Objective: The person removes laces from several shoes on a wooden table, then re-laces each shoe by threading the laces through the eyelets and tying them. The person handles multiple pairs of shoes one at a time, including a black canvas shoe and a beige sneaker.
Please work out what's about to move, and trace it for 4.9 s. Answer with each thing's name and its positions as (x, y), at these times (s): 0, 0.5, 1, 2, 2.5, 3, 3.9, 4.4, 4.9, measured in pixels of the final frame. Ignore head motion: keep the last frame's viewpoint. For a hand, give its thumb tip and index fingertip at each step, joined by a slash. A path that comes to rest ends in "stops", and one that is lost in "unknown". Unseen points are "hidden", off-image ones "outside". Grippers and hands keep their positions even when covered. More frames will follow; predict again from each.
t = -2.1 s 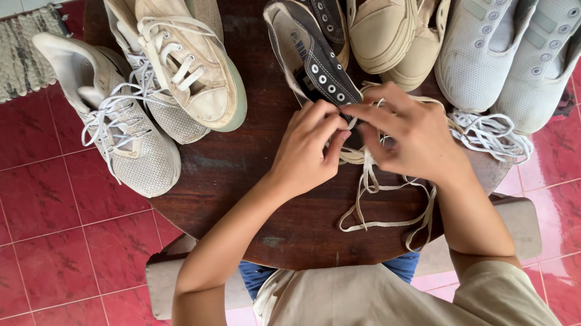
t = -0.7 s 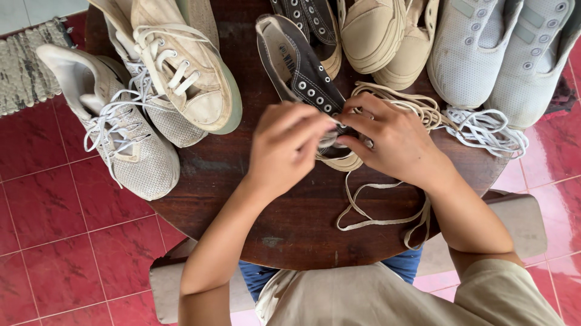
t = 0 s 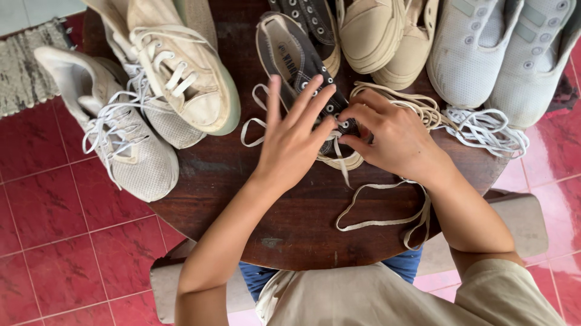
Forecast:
black canvas shoe: (305, 80) (307, 91) (307, 91) (300, 101) (300, 101) (298, 99) (300, 99) (288, 81) (246, 36)
off-white flat shoelace: (254, 127) (265, 105) (254, 131) (301, 163) (303, 180) (336, 125) (314, 225) (309, 211) (300, 195)
left hand: (328, 125)/(327, 121) (265, 103)/(259, 95) (317, 143)/(320, 137) (306, 232)/(313, 230) (279, 272)/(281, 286) (299, 218)/(302, 219) (333, 204)/(325, 198) (316, 182)/(297, 176) (308, 162)/(294, 159)
right hand: (343, 141)/(345, 118) (345, 143)/(348, 124) (347, 145)/(352, 128) (365, 125)/(356, 106) (339, 141)/(335, 128) (323, 159)/(315, 152) (339, 114)/(341, 97) (320, 82)/(330, 85) (261, 12)/(276, 1)

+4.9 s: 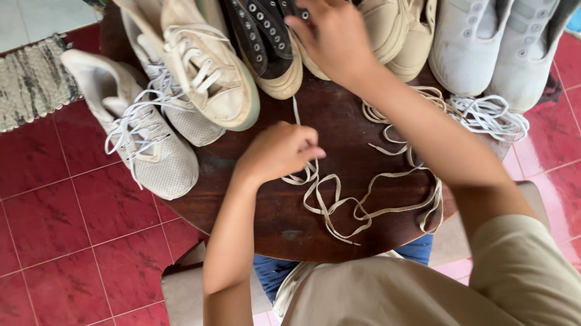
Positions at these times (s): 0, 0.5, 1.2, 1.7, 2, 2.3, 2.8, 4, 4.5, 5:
off-white flat shoelace: (316, 186) (310, 179) (355, 143) (398, 157) (413, 133) (357, 123) (375, 124) (373, 133) (369, 16) (314, 113)
off-white flat shoelace: (404, 206) (402, 203) (411, 178) (441, 193) (411, 197) (370, 203) (415, 225) (384, 158) (364, 47) (310, 124)
left hand: (323, 154)/(309, 152) (306, 122)/(295, 123) (369, 151)/(356, 154) (398, 184)/(393, 165) (402, 185)/(400, 174) (309, 125)/(307, 120) (371, 83)/(385, 75) (380, 109)/(390, 108) (220, 99)/(209, 75) (138, 113)/(125, 95)
right hand: (283, 15)/(296, 4) (378, 152)/(386, 142) (412, 142)/(407, 137) (435, 132)/(422, 131) outside (574, 86)/(567, 77) (401, 156)/(387, 154) (389, 146)/(376, 78) (350, 32)/(340, 43) (257, 76)/(223, 38)

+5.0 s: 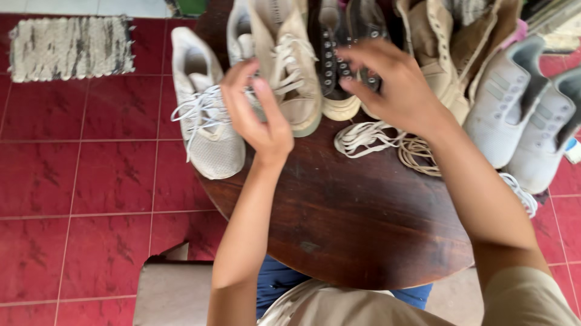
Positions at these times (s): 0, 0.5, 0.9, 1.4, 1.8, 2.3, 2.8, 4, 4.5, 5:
cream sneaker with greenish sole: (289, 65) (321, 67) (405, 131) (400, 133) (394, 130) (395, 128) (394, 124) stops
cream sneaker's white lace: (290, 65) (330, 75) (410, 142) (408, 140) (434, 123) (413, 135) (410, 143) (406, 135) (409, 136) (403, 141)
left hand: (260, 79)/(255, 64) (295, 101)/(293, 81) (351, 101)/(353, 87) (402, 122)/(413, 108) (397, 138)/(398, 124) (400, 140)/(406, 127) (402, 137)/(408, 124) (386, 144)/(397, 136) (399, 142)/(398, 135) (405, 178)/(399, 176)
right hand: (343, 85)/(336, 50) (334, 65)/(349, 49) (410, 136)/(424, 120) (429, 125)/(432, 121) (513, 119)/(515, 116) (433, 135)/(437, 125) (403, 142)/(412, 130) (418, 134)/(421, 138) (405, 151)/(407, 148) (412, 149)/(411, 155)

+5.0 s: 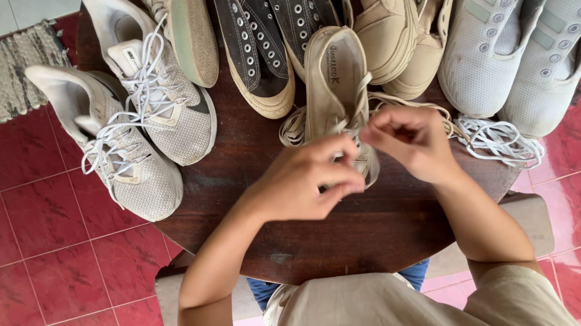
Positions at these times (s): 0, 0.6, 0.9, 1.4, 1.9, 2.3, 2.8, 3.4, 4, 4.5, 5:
cream sneaker's white lace: (352, 131) (345, 146) (344, 146) (338, 143) (339, 138) (336, 138) (355, 124) (351, 138) (355, 145) (349, 147) (340, 148)
left hand: (358, 186)/(353, 182) (342, 154)/(338, 151) (345, 120)/(332, 120) (333, 116)/(337, 114) (324, 108)/(323, 107) (325, 112)/(327, 108) (318, 120)/(327, 112) (324, 118)/(333, 116) (331, 125)/(349, 93) (328, 140)/(331, 123) (308, 135)/(326, 121)
right hand: (370, 131)/(370, 138) (368, 160)/(369, 155) (358, 127)/(350, 106) (353, 123)/(350, 118) (363, 118)/(355, 107) (345, 126)/(338, 124) (406, 140)/(398, 88) (384, 143)/(385, 148) (363, 116)/(352, 107) (396, 133)/(373, 133) (354, 132)/(356, 123)

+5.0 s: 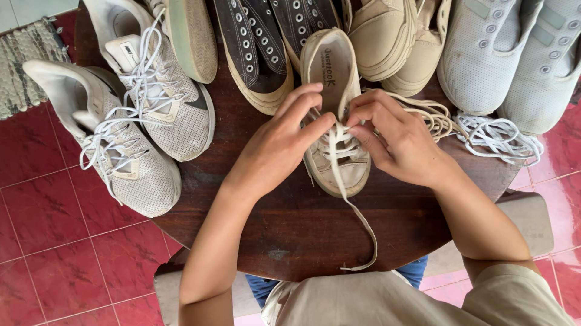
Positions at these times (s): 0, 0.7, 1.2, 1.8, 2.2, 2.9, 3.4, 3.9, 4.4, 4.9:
cream sneaker's white lace: (338, 147) (337, 150) (341, 148) (351, 139) (357, 156) (349, 147) (364, 155) (372, 143) (359, 147) (356, 150)
left hand: (307, 134)/(325, 120) (324, 132)/(331, 124) (328, 135)/(336, 122) (326, 136)/(320, 126) (347, 159)/(346, 138) (322, 141)/(333, 129) (337, 144)/(346, 118) (347, 162)/(354, 147) (336, 136)/(332, 122) (349, 136)/(345, 124)
right hand: (352, 131)/(354, 121) (349, 146)/(345, 132) (350, 138)/(343, 117) (387, 125)/(376, 112) (347, 145)/(351, 136) (347, 146)/(352, 134) (345, 144)/(349, 130) (376, 144)/(380, 135) (372, 138)/(364, 114) (365, 125)/(357, 108)

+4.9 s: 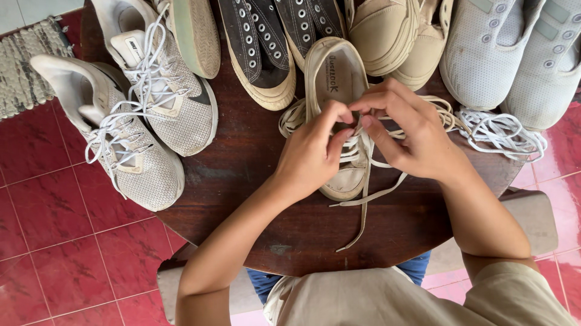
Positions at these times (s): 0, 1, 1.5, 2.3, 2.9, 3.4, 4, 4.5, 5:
cream sneaker with greenish sole: (340, 118) (339, 118) (336, 118) (337, 117) (336, 116) (335, 118) (336, 121) (332, 103) (337, 102)
cream sneaker's white lace: (356, 147) (347, 146) (340, 141) (325, 132) (348, 152) (342, 150) (345, 150) (340, 134) (364, 136)
left hand: (349, 132)/(345, 120) (331, 131)/(318, 125) (297, 116)/(291, 94) (279, 95)/(276, 87) (352, 143)/(344, 136) (312, 133)/(337, 109) (313, 134)/(330, 114) (307, 115)/(316, 98) (309, 121)/(323, 99)
right hand: (366, 121)/(357, 103) (374, 124)/(360, 112) (373, 124)/(359, 111) (371, 120)/(365, 107) (355, 146)/(355, 131) (354, 150)/(354, 142) (368, 152)/(356, 147) (367, 147)/(361, 149) (442, 138)/(444, 150)

